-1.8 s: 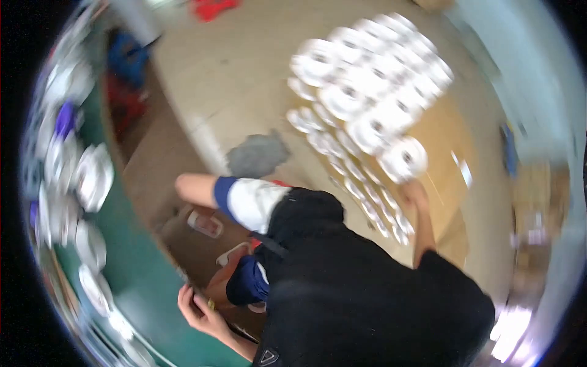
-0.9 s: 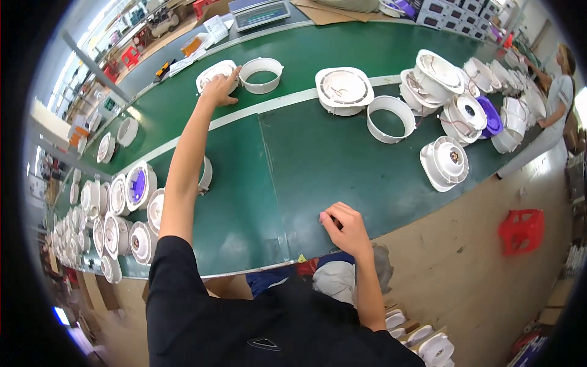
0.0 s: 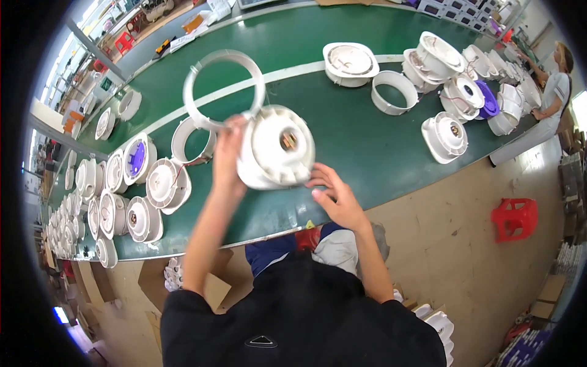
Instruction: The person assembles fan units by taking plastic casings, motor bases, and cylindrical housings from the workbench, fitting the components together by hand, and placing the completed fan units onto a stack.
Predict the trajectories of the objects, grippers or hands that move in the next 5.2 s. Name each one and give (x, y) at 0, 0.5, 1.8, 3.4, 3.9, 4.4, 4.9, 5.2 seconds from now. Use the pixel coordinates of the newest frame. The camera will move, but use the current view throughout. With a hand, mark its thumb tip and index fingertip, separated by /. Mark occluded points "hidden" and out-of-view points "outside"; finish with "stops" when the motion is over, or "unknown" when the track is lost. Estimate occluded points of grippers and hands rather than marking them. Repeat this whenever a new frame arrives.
white fan motor base: (277, 148) (283, 192) stops
white cylindrical housing ring: (225, 90) (226, 172) (294, 264) (326, 227) (331, 233) (349, 253) (349, 250) (357, 243)
left hand: (237, 126)/(243, 116) (236, 194)/(247, 180) (264, 285)/(269, 272) (306, 272)/(306, 260) (310, 273)/(314, 262) (324, 277)/(333, 273) (305, 263)/(315, 258) (279, 244)/(286, 241)
right hand: (316, 190)/(316, 171) (350, 179)/(345, 164) (337, 251)/(329, 224) (351, 250)/(362, 187) (386, 233)/(357, 190) (396, 259)/(369, 221) (407, 263)/(339, 215) (392, 272)/(365, 210)

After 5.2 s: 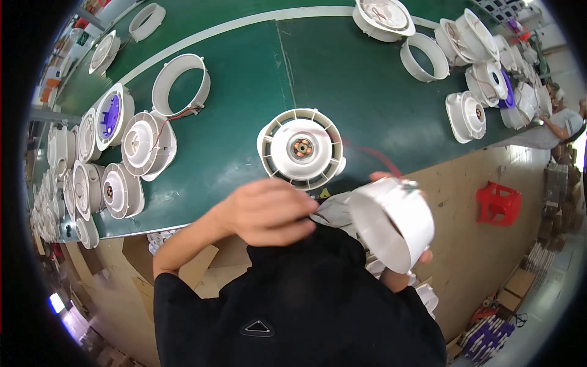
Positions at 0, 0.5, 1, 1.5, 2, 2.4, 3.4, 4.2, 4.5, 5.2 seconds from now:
white fan motor base: (301, 150) (301, 150) (301, 150) (301, 150) (301, 150) (301, 150) (322, 178) (301, 193) (408, 309) (353, 358)
white cylindrical housing ring: (391, 223) (312, 157) (306, 152) (305, 152) (311, 152) (313, 146) (323, 180) (296, 196) (408, 326) (356, 361)
left hand: (293, 216)/(304, 214) (249, 119)/(258, 107) (256, 123)/(266, 110) (256, 124)/(265, 110) (256, 123)/(266, 109) (252, 124)/(265, 106) (286, 197)/(307, 142) (268, 217)/(296, 160) (264, 185)/(278, 130) (262, 171)/(274, 141)
right hand: (426, 260)/(400, 186) (321, 197)/(299, 139) (309, 189)/(306, 112) (308, 187)/(293, 119) (313, 187)/(294, 117) (339, 158)/(355, 94) (352, 199)/(337, 193) (323, 233)/(330, 207) (381, 329)/(398, 326) (340, 338)/(343, 337)

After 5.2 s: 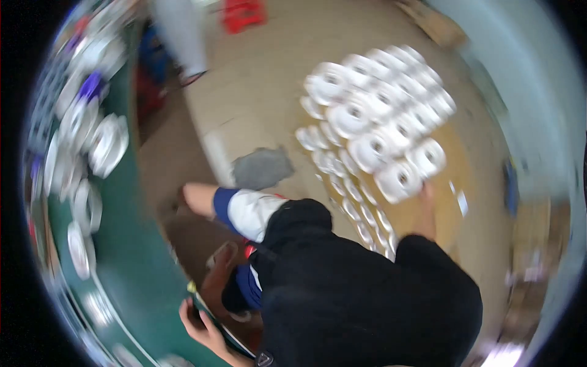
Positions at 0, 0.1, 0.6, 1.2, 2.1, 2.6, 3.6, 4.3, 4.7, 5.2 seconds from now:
white fan motor base: outside outside outside outside (189, 291) (175, 322) (161, 301) stops
white cylindrical housing ring: (119, 349) (119, 349) (119, 349) (119, 349) (163, 285) (145, 325) (197, 311) (190, 350) (193, 361) (190, 354)
left hand: (202, 309)/(184, 299) (208, 305)/(196, 295) (217, 285)/(210, 276) (150, 358)/(135, 356) (199, 322)/(196, 317) (150, 311)/(127, 321) (187, 336)/(178, 330) outside/(183, 353) outside/(180, 359) outside/(176, 353)
right hand: (411, 167)/(410, 163) (364, 132)/(362, 128) (214, 151)/(216, 153) (173, 234)/(170, 241) (165, 255)/(156, 254) (208, 300)/(177, 303) (188, 295)/(190, 303) (168, 294)/(153, 291) (185, 289)/(152, 290) (184, 286)/(152, 286)

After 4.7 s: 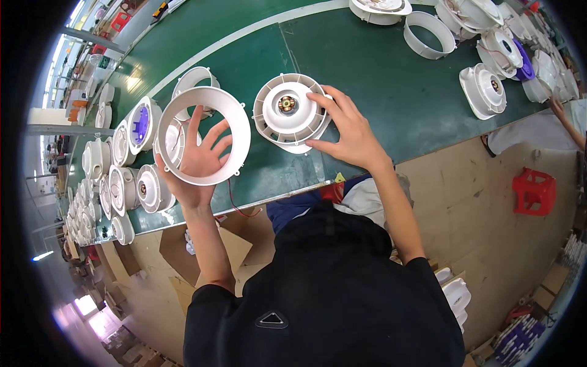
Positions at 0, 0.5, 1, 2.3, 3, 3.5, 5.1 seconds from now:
white fan motor base: (291, 111) (293, 111) (295, 112) (303, 129) (301, 130) (300, 130) (394, 361)
white cylindrical housing ring: (204, 136) (214, 132) (188, 147) (301, 125) (301, 124) (298, 125) outside
left hand: (149, 152)/(203, 108) (157, 149)/(211, 105) (181, 192)/(165, 115) (287, 156)/(322, 93) (283, 160)/(323, 88) (282, 163)/(318, 93) (399, 170)/(415, 157)
right hand: (310, 143)/(311, 96) (314, 143)/(316, 97) (315, 145)/(321, 99) (328, 162)/(346, 134) (329, 159)/(346, 135) (327, 161)/(344, 136) outside

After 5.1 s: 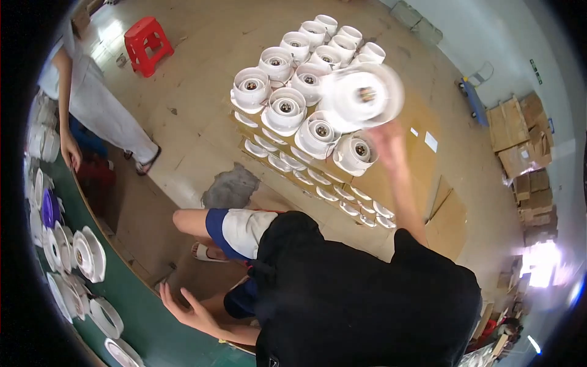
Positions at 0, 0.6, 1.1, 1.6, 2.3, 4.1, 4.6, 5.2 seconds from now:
white fan motor base: (353, 101) (400, 111) (389, 103) (364, 91) hidden hidden hidden hidden
white cylindrical housing ring: (369, 94) (403, 105) (392, 99) (365, 86) hidden hidden hidden hidden
white fan motor base: hidden hidden hidden hidden outside (207, 335) (179, 337) (161, 353)
white cylindrical housing ring: hidden hidden hidden hidden outside (232, 362) outside outside
left hand: (178, 292)/(162, 286) (171, 303)/(162, 296) (174, 307)/(166, 302) (188, 306)/(181, 300) outside (243, 353)/(229, 362) outside (236, 366)/outside
right hand: (380, 120)/(376, 109) (408, 124)/(404, 120) (396, 109)/(395, 110) (368, 80)/(366, 76) (209, 324)/(206, 319) (180, 314)/(181, 319) (158, 310)/(153, 311) (183, 326)/(184, 328)

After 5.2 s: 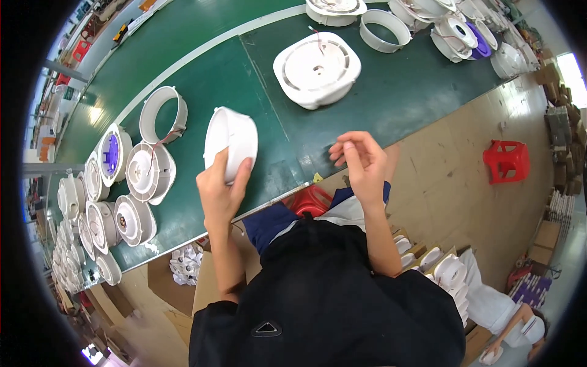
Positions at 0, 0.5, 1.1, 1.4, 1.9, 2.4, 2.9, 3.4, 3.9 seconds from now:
white fan motor base: (316, 70) (316, 70) (305, 69) (258, 127) (258, 139) (277, 148) (281, 146) (281, 146) (275, 151)
white cylindrical housing ring: (230, 145) (277, 187) (353, 177) (355, 188) (312, 118) (323, 121) (278, 178) (230, 148) (246, 148)
left hand: (247, 160)/(236, 151) (229, 168)/(249, 174) (294, 103)/(300, 69) (214, 111)/(229, 114) (226, 163)/(218, 142) (257, 182)/(256, 161) (302, 245)/(213, 189) (261, 194)/(194, 112) (266, 177)/(246, 102)
right hand: (341, 143)/(334, 137) (320, 202)/(289, 186) (395, 163)/(384, 178) (399, 174)/(381, 181) (334, 164)/(325, 156) (337, 163)/(337, 154) (336, 199)/(320, 203) (286, 172)/(275, 160) (298, 172)/(304, 126)

